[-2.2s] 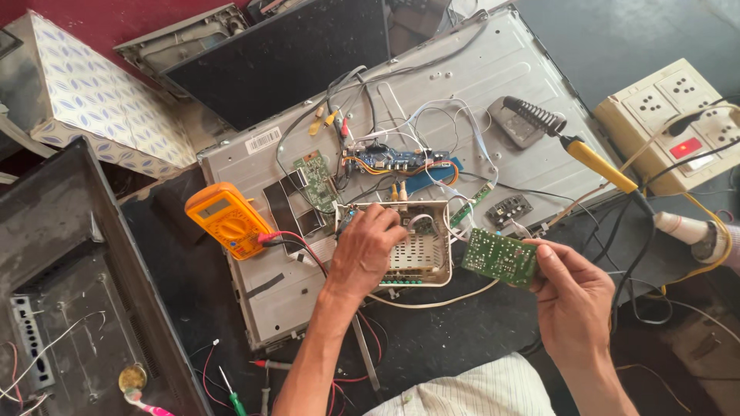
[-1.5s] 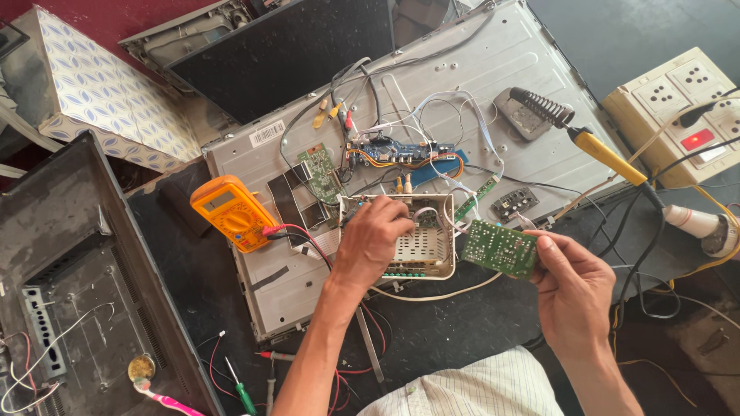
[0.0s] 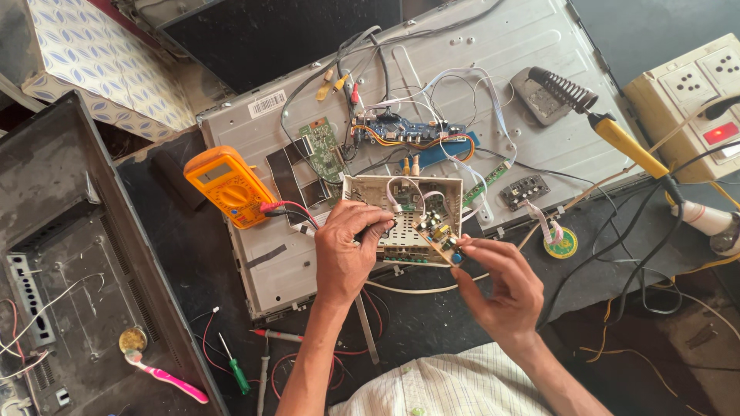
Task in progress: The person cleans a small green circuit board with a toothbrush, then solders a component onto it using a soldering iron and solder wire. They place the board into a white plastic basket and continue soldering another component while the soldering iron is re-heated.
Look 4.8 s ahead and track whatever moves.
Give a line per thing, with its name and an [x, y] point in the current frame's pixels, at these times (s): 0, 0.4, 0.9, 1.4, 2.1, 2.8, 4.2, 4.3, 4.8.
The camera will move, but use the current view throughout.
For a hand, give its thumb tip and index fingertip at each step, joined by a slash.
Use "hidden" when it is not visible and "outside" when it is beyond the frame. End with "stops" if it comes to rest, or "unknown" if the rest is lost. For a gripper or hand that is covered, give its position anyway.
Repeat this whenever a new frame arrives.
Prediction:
small green circuit board: [439, 238] [435, 245] [437, 238] [444, 234] [446, 227] [441, 228] [433, 222] stops
small black power board with wires: hidden hidden hidden hidden hidden [369, 242] hidden hidden [371, 223]
left hand: [390, 223]/[388, 212] [390, 224]/[389, 214] [392, 226]/[391, 217] [392, 226]/[390, 217] [393, 228]/[391, 218] [396, 232]/[395, 222] [385, 233]/[381, 228] [402, 238]/[400, 233] [417, 246]/[417, 239]
right hand: [455, 271]/[468, 249] [457, 267]/[482, 235] [478, 238]/[467, 236] [488, 247]/[477, 242] [473, 256]/[464, 251] [463, 257]/[459, 252] [450, 253]/[451, 237] [451, 253]/[452, 237] [434, 260]/[438, 243]

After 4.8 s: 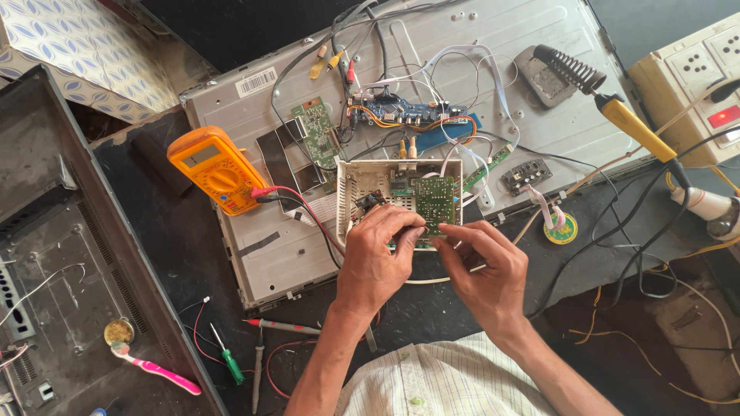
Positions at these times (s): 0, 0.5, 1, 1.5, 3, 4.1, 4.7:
yellow-handled soldering iron: [635, 128] [635, 128] [635, 128] [638, 130] [607, 331] [552, 329] [545, 327]
left hand: [420, 229]/[420, 221] [424, 232]/[422, 222] [424, 224]/[421, 216] [409, 213]/[408, 207] [425, 214]/[421, 215] stops
right hand: [437, 244]/[441, 226] [442, 235]/[446, 230] [448, 230]/[453, 228] [641, 148]/[618, 134] [593, 316]/[627, 312] [531, 306]/[557, 304] [525, 301]/[550, 301]

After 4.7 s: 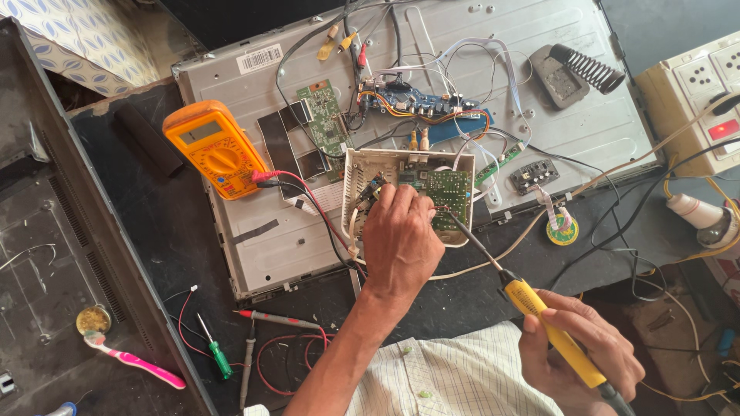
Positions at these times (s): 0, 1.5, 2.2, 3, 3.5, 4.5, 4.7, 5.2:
yellow-handled soldering iron: [552, 329] [590, 327] [597, 328] [597, 328] [588, 331] [563, 319] stops
right hand: [532, 303]/[557, 304] [569, 303]/[607, 306] [579, 308]/[613, 309] [577, 309]/[614, 309] [570, 310]/[604, 309] [542, 297]/[570, 294] [540, 296]/[567, 291] [536, 294]/[563, 290]

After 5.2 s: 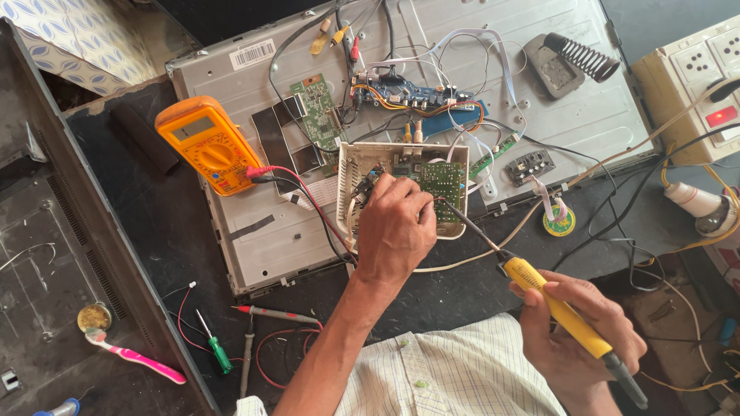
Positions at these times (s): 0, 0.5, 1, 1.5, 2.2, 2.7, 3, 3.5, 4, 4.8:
yellow-handled soldering iron: [554, 304] [578, 306] [575, 306] [591, 301] outside [696, 111] [628, 100] stops
left hand: [429, 202]/[431, 199] [428, 202]/[430, 201] [428, 203]/[430, 200] [424, 198]/[425, 191] [315, 244]/[311, 240] [300, 293]/[295, 284] [317, 295]/[311, 289] [307, 305]/[302, 300] [352, 359]/[351, 353] [345, 321]/[346, 316]
right hand: [530, 283]/[557, 278] [557, 285]/[586, 282] [555, 286]/[586, 281] [578, 282]/[605, 282] outside [694, 93]/[699, 96] [617, 99]/[595, 93] outside outside outside

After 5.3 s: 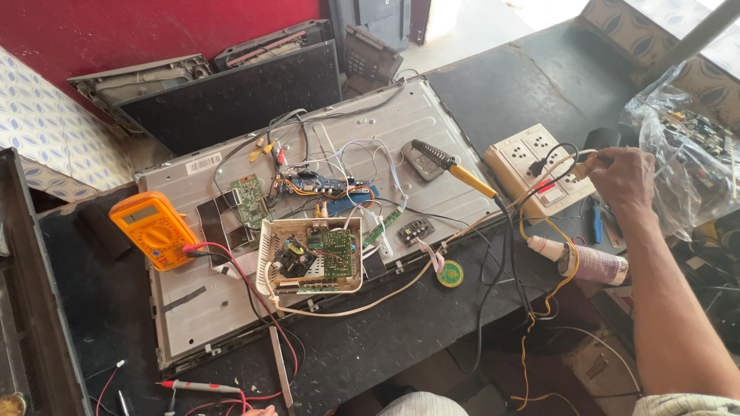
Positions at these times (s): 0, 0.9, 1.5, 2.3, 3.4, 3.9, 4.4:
left hand: [275, 396]/[273, 391] [270, 414]/[268, 403] [271, 412]/[267, 405] outside [270, 399]/[265, 396] stops
right hand: [593, 159]/[594, 152] [573, 165]/[568, 160] [583, 163]/[587, 157] unknown

